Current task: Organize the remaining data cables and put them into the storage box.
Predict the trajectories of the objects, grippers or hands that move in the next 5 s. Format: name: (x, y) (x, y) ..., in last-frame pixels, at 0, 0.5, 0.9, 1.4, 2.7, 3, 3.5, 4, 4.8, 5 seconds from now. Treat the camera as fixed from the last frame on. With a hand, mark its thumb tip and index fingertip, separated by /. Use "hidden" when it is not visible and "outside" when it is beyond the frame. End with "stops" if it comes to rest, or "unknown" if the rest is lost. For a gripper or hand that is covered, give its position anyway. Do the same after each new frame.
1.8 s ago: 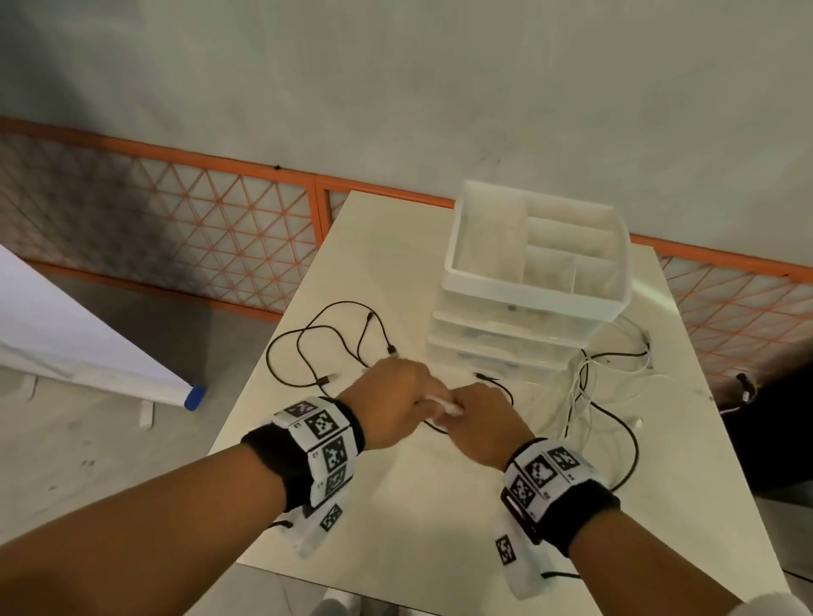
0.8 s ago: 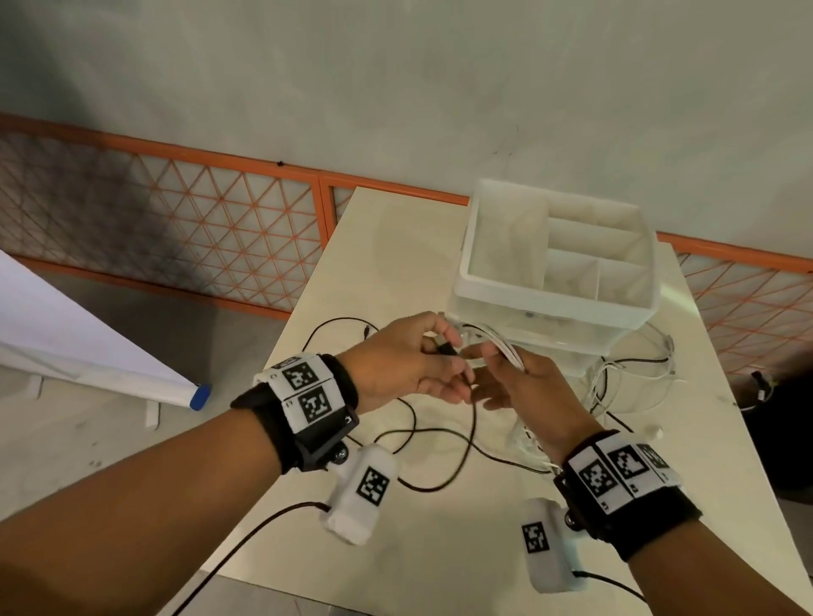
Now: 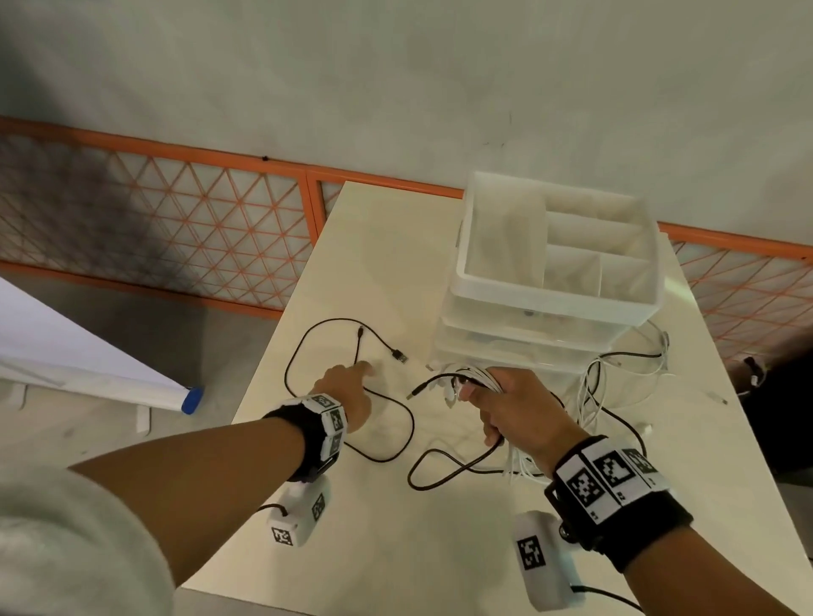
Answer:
bundle of white and black data cables: (498, 394) (506, 394) (497, 394) (503, 384) (536, 383) (527, 386) (549, 376) (550, 392) (534, 388) (521, 391)
black data cable: (434, 472) (439, 464) (436, 468) (446, 484) (485, 521) (493, 543) hidden hidden hidden hidden
thin black USB cable: (340, 387) (348, 399) (355, 418) (470, 409) (550, 493) (555, 519) hidden hidden hidden hidden
left hand: (359, 397)/(369, 375) (315, 387)/(309, 359) (315, 401)/(306, 403) (477, 433)/(479, 448) (474, 371)/(472, 381) (478, 394)/(467, 396) (458, 296)/(500, 350) (539, 348)/(524, 378) (514, 355)/(519, 381) (467, 344)/(460, 362)
right hand: (466, 388)/(469, 404) (480, 388)/(484, 405) (468, 388)/(471, 405) (475, 356)/(467, 368) (509, 375)/(498, 382) (498, 385)/(499, 401) (531, 387)/(516, 393) (508, 399)/(503, 381) (496, 388)/(507, 365) (502, 418)/(516, 416)

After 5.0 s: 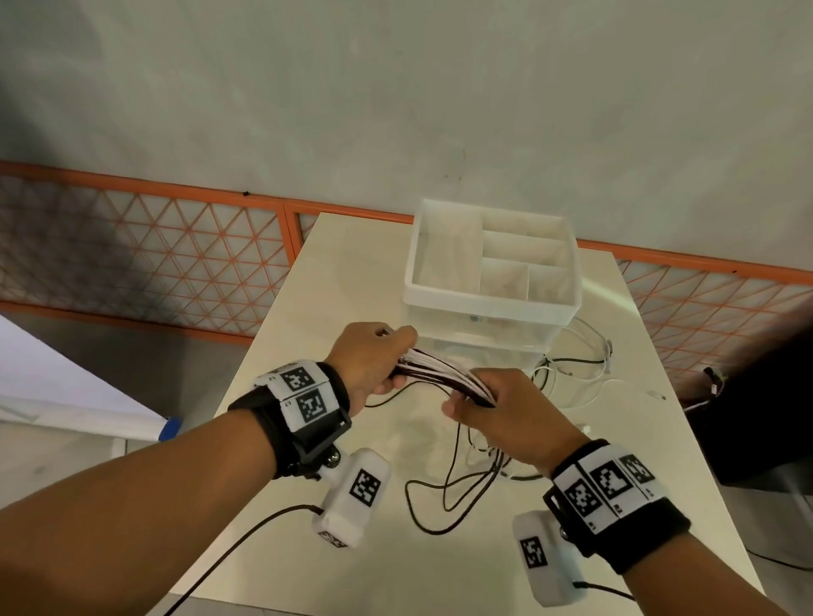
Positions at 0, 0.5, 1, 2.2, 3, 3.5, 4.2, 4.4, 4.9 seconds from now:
bundle of white and black data cables: (457, 378) (511, 324) (501, 275) (445, 329) (445, 362) (451, 335) (430, 340) (422, 352) (433, 320)
left hand: (411, 341)/(405, 356) (492, 268)/(461, 327) (412, 225)/(388, 282) (360, 235)/(357, 269) (438, 291)/(430, 333) (398, 239)/(390, 271) (337, 236)/(336, 273) (358, 243)/(358, 280) (437, 253)/(438, 306)
right hand: (441, 402)/(454, 401) (512, 336)/(519, 330) (648, 312)/(640, 282) (498, 392)/(505, 397) (453, 316)/(468, 314) (492, 393)/(493, 408) (583, 417)/(575, 404) (552, 415)/(548, 370) (403, 331)/(412, 278)

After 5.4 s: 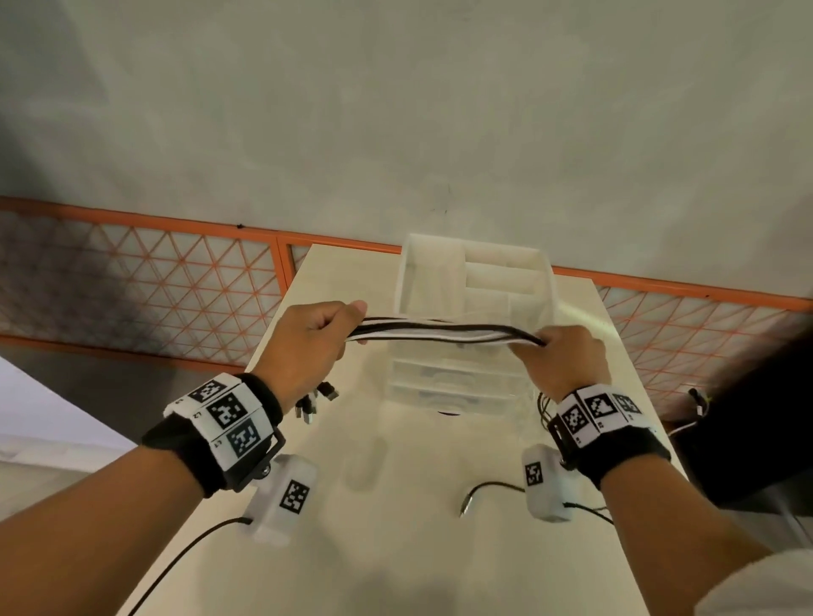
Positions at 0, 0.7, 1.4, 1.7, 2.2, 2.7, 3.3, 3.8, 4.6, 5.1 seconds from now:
bundle of white and black data cables: (445, 331) (451, 344) (453, 308) (431, 296) (424, 293) (413, 280) (407, 271) (429, 300) (428, 282) (431, 265)
left hand: (358, 299)/(343, 345) (463, 288)/(489, 359) (455, 266)/(434, 313) (423, 238)/(406, 290) (393, 249)/(380, 297) (388, 215)/(385, 266) (372, 200)/(376, 254) (420, 244)/(413, 295) (413, 221)/(408, 276) (417, 201)/(414, 250)
right hand: (518, 340)/(524, 359) (473, 321)/(493, 319) (481, 358)/(479, 325) (473, 400)/(486, 413) (548, 397)/(529, 369) (533, 419)/(530, 433) (516, 427)/(508, 435) (480, 357)/(482, 333) (500, 418)/(498, 437) (518, 423)/(533, 448)

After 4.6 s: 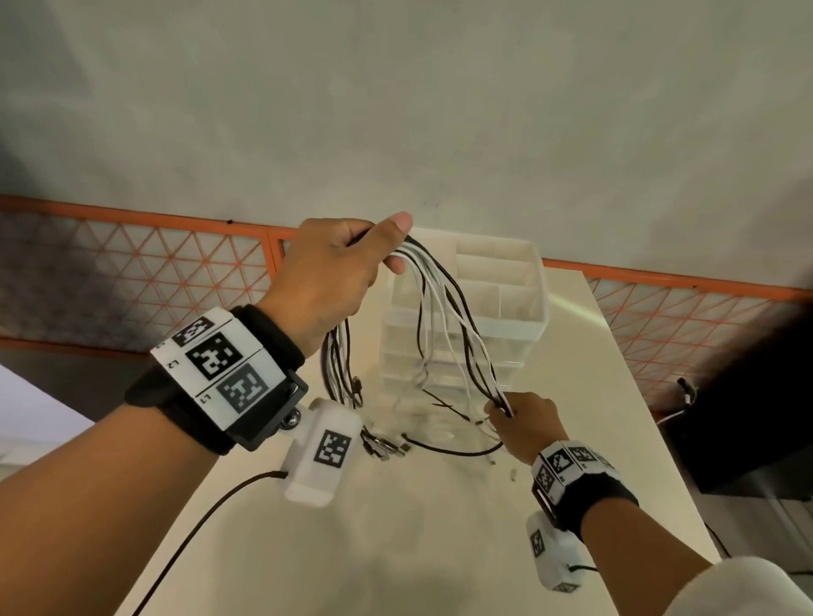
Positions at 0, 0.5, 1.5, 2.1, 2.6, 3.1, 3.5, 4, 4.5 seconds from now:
bundle of white and black data cables: (419, 273) (421, 256) (403, 251) (391, 291) (396, 273) (388, 259) (385, 253) (442, 291) (434, 277)
left hand: (402, 211)/(398, 267) (405, 191)/(404, 241) (379, 176)/(383, 233) (374, 233)/(369, 278) (381, 208)/(376, 252) (362, 188)/(361, 241) (356, 176)/(361, 226) (452, 241)/(439, 291) (445, 236)/(421, 286)
right hand: (492, 407)/(490, 426) (510, 412)/(524, 436) (541, 408)/(546, 438) (553, 409)/(529, 398) (542, 399)/(540, 400) (547, 361)/(556, 370) (567, 420)/(565, 443) (459, 327)/(472, 272) (493, 397)/(499, 402)

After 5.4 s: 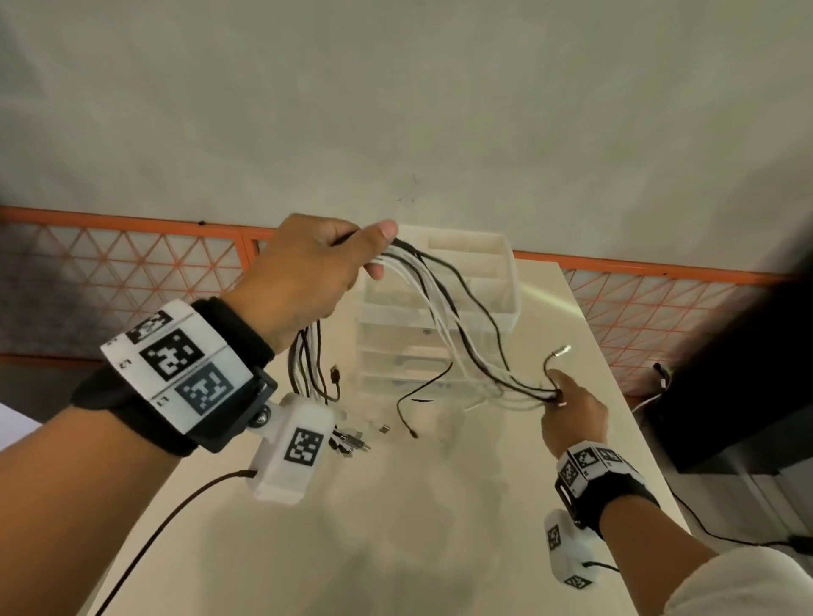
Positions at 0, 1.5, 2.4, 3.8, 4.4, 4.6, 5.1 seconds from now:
bundle of white and black data cables: (406, 267) (456, 346) (435, 377) (434, 366) (427, 361) stops
left hand: (392, 219)/(380, 271) (370, 325)/(361, 364) (391, 405)/(395, 404) (449, 366)/(427, 346) (400, 319)/(419, 343) (398, 334)/(418, 346) (398, 322)/(415, 340)
right hand: (556, 407)/(550, 371) (540, 338)/(546, 328) (432, 389)/(422, 376) (413, 375)/(409, 348) (409, 351)/(414, 327) (409, 347)/(415, 354) (432, 341)/(423, 350)

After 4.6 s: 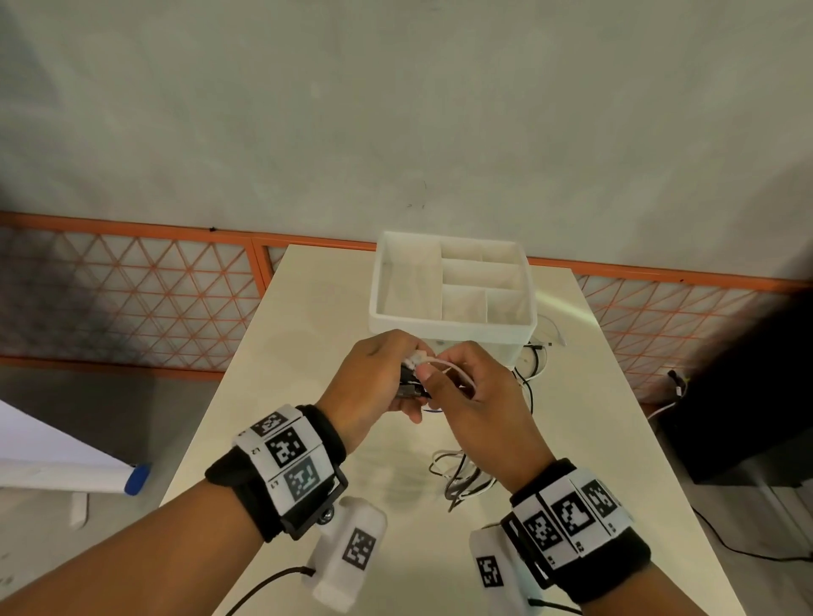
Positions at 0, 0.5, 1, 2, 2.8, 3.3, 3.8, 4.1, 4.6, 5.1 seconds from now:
bundle of white and black data cables: (445, 378) (439, 379) (438, 384) (424, 337) (393, 370) (412, 388) (418, 388) (385, 351) (402, 408) (390, 368)
left hand: (414, 349)/(434, 362) (414, 338)/(432, 356) (400, 344)/(408, 358) (369, 285)/(367, 332) (425, 354)/(411, 371) (441, 396)/(430, 404) (451, 377)/(432, 400) (425, 309)/(416, 348) (431, 451)/(402, 436) (401, 366)/(402, 380)
right hand: (425, 363)/(431, 370) (449, 357)/(440, 366) (431, 405)/(436, 413) (479, 383)/(470, 406) (442, 363)/(427, 335) (442, 335)/(403, 313) (446, 333)/(427, 343) (382, 445)/(380, 384) (482, 374)/(505, 396) (491, 349)/(492, 371)

